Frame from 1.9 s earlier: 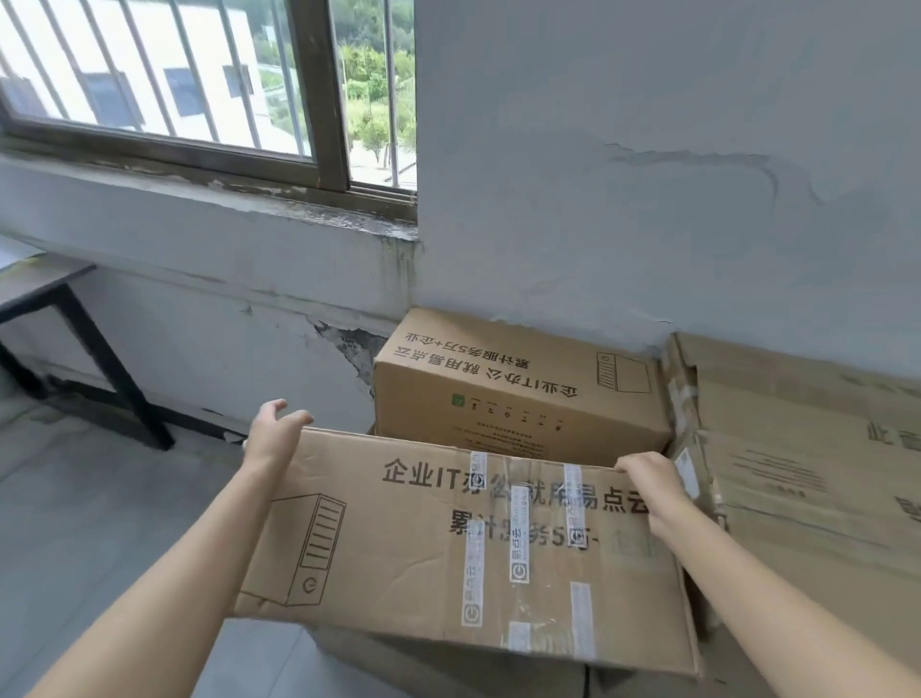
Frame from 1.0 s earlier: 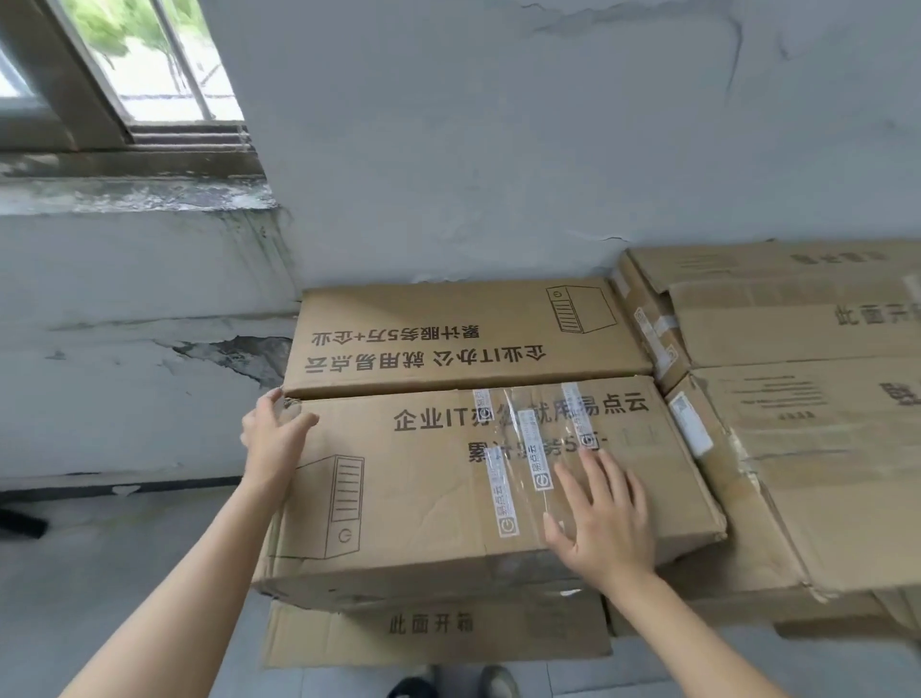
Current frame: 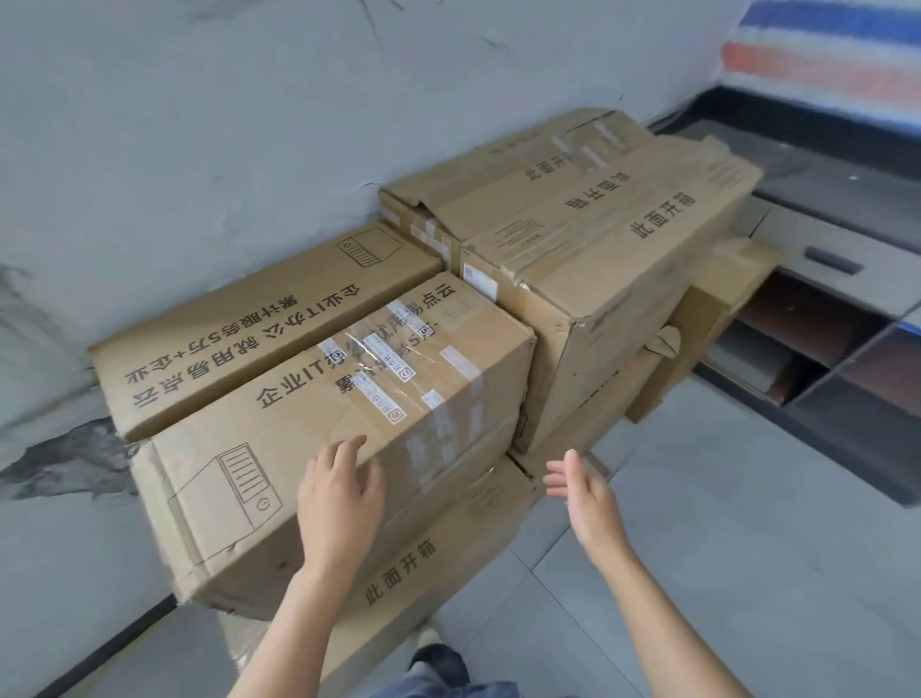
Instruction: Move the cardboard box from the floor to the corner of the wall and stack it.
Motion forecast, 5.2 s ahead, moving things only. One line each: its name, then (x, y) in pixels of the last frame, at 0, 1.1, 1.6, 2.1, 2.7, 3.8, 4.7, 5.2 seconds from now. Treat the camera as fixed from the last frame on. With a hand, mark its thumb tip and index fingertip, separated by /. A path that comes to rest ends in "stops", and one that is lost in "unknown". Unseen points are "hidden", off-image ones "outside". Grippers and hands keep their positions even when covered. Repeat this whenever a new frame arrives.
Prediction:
left hand: (367, 458)/(362, 434) outside outside outside unknown
right hand: (565, 452)/(537, 466) outside outside outside unknown

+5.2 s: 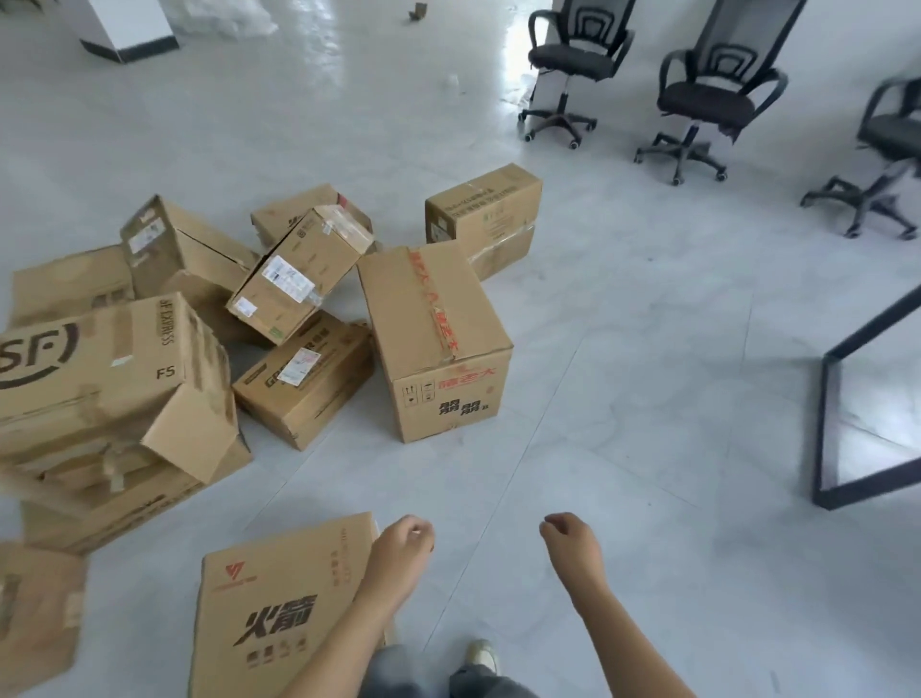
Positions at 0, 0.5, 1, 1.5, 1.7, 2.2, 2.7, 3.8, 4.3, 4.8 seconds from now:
cardboard computer box with loose flaps and shipping label: (299, 273) (299, 273) (299, 273) (299, 273) (299, 273) (299, 273) (299, 273) (317, 244) (303, 184) (346, 160)
left hand: (428, 529)/(438, 541) (366, 367)/(375, 369) (338, 296)/(348, 294) (294, 287)/(304, 283) (267, 272)/(277, 273) (157, 277)/(168, 275) (148, 291)/(155, 288) (167, 291)/(175, 286) (142, 168)/(151, 175) (195, 59)/(184, 60)
right hand: (545, 528)/(543, 520) (498, 370)/(497, 372) (452, 278)/(452, 282) (403, 265)/(402, 272) (378, 256)/(378, 263) (279, 250)/(283, 259) (259, 244)/(260, 249) (265, 191)/(264, 197) (269, 83)/(273, 89) (346, 76)/(348, 81)

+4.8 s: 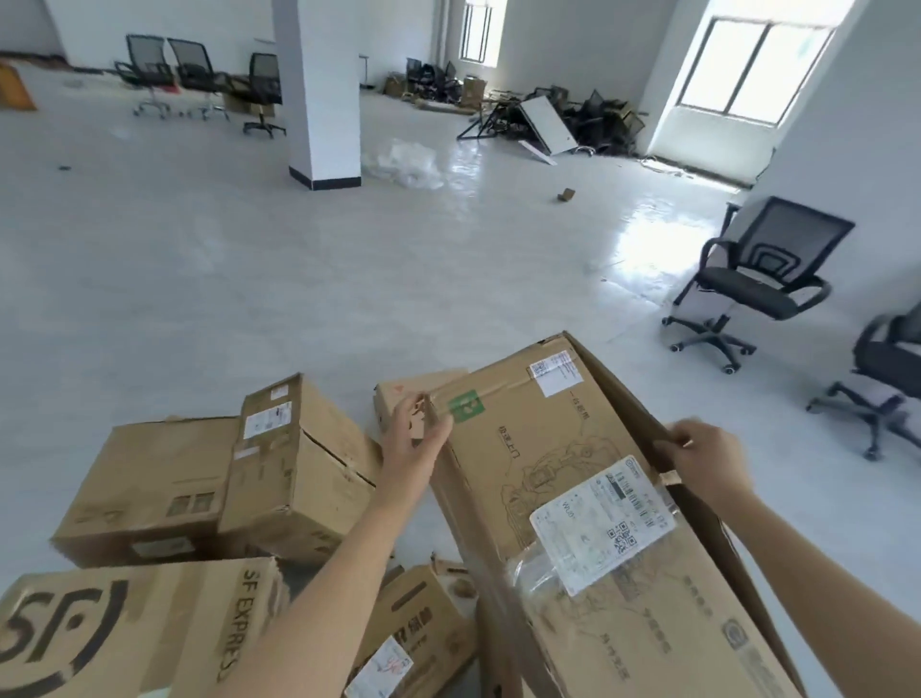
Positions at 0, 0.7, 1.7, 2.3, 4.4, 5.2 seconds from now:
cardboard computer box with loose flaps and shipping label: (604, 540) (757, 691) (713, 629) outside hidden hidden
left hand: (463, 411)/(439, 388) outside/(832, 547) (570, 513)/(526, 506) (831, 571)/(779, 544) unknown
right hand: (658, 443)/(661, 453) outside outside outside unknown

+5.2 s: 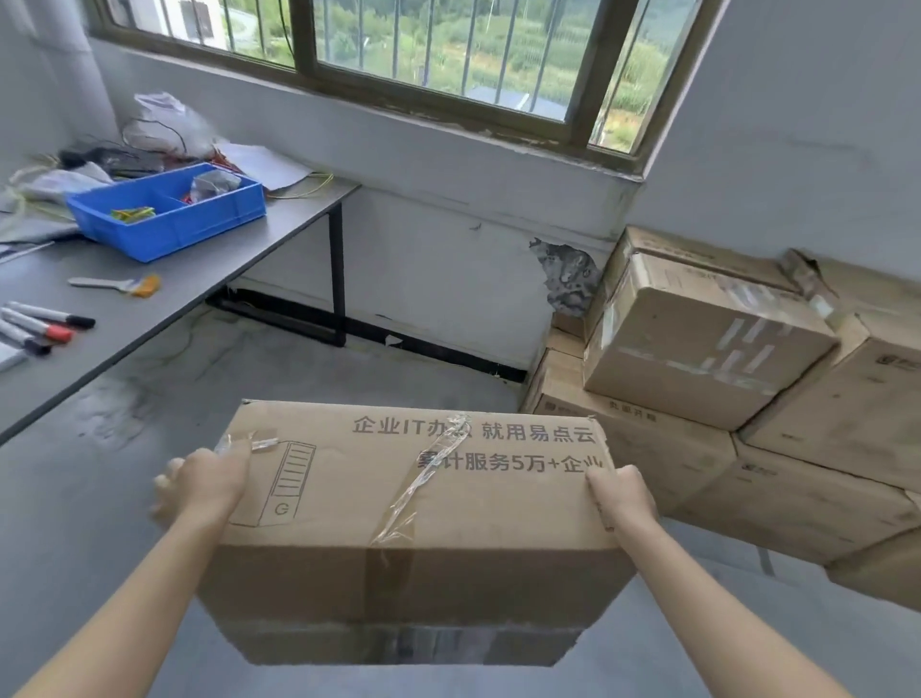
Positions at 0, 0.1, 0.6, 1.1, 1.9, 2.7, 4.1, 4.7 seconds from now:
cardboard computer box with loose flaps and shipping label: (414, 518) (418, 456) (459, 336) (461, 279) (467, 279) (483, 303) (482, 251) hidden
left hand: (233, 437)/(206, 460) (250, 399)/(228, 421) (340, 292)/(321, 311) (371, 265)/(358, 280) (408, 279)/(400, 285) (440, 311)/(423, 309) (523, 292)/(522, 296) (525, 511)/(514, 511)
right hand: (592, 471)/(593, 481) (581, 438)/(583, 449) (555, 336)/(556, 340) (536, 301)/(540, 307) (527, 310)/(532, 315) (521, 333)/(532, 332) (529, 362)/(532, 356) (437, 574)/(439, 593)

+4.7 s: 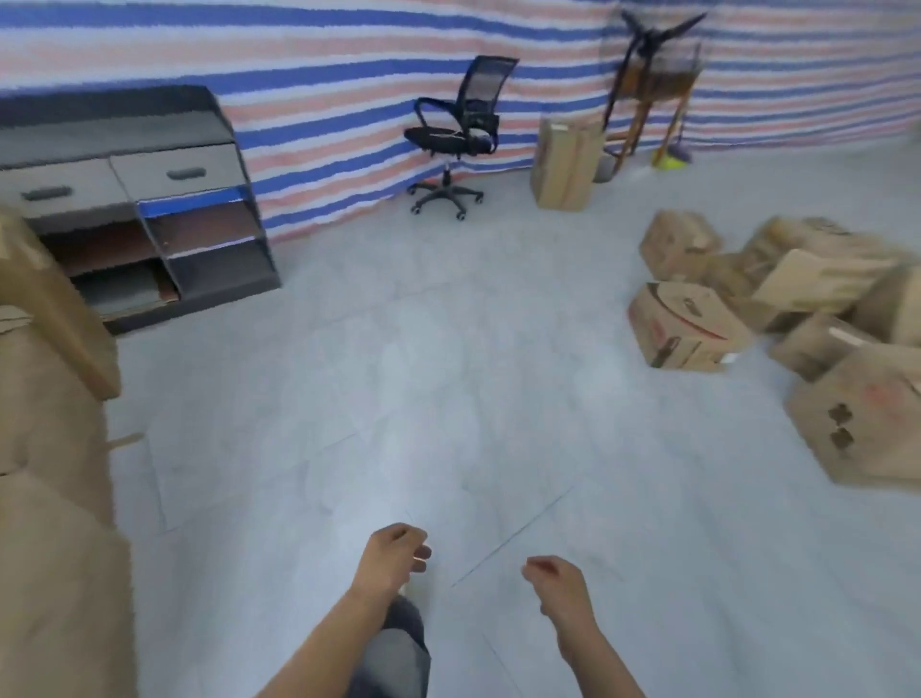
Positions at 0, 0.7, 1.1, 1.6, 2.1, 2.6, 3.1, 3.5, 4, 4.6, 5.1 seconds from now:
left hand: (419, 537)/(428, 547) (455, 365)/(460, 370) (553, 295)/(557, 300) (605, 280)/(605, 289) (676, 249)/(680, 249) (787, 254)/(786, 258) (804, 249)/(804, 254) (897, 269)/(902, 270) outside outside outside
right hand: (522, 570)/(522, 561) (548, 410)/(548, 408) (634, 343)/(635, 343) (665, 323)/(666, 328) (720, 297)/(721, 302) (852, 294)/(851, 300) (878, 294)/(875, 300) outside outside outside outside

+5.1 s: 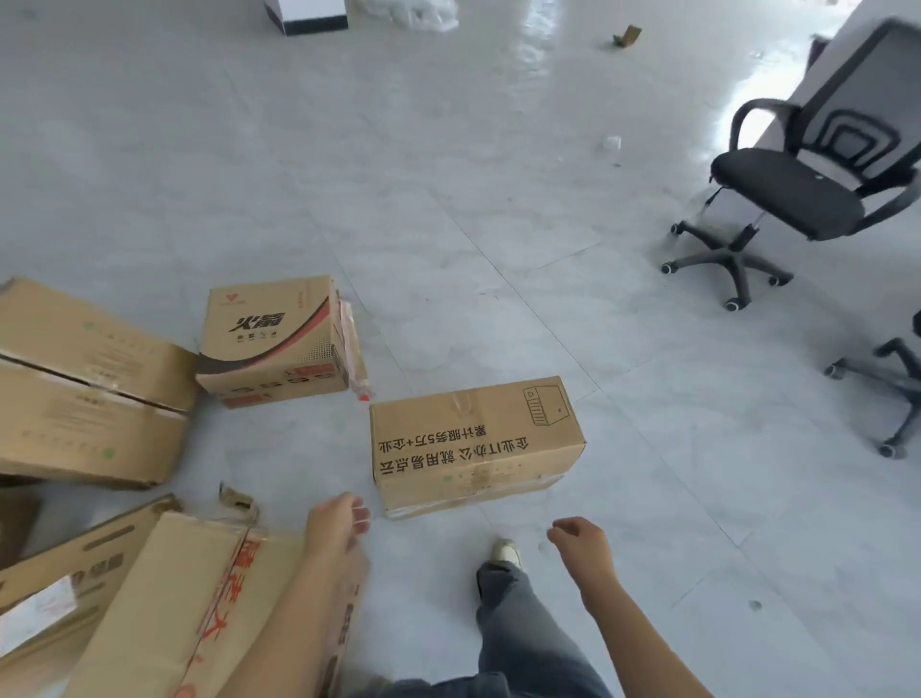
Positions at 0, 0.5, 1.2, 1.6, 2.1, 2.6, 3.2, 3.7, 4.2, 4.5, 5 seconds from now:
cardboard computer box sealed with clear tape: (476, 445) (476, 445) (475, 451) (484, 396) (375, 283) outside hidden hidden hidden hidden hidden
left hand: (355, 504)/(367, 509) (401, 439)/(409, 444) (402, 451)/(383, 457) (389, 379)/(377, 387) (151, 278)/(141, 317) unknown
right hand: (552, 534)/(549, 526) (573, 438)/(571, 437) (551, 426)/(566, 431) (584, 352)/(595, 366) (519, 131)/(532, 182) outside unknown

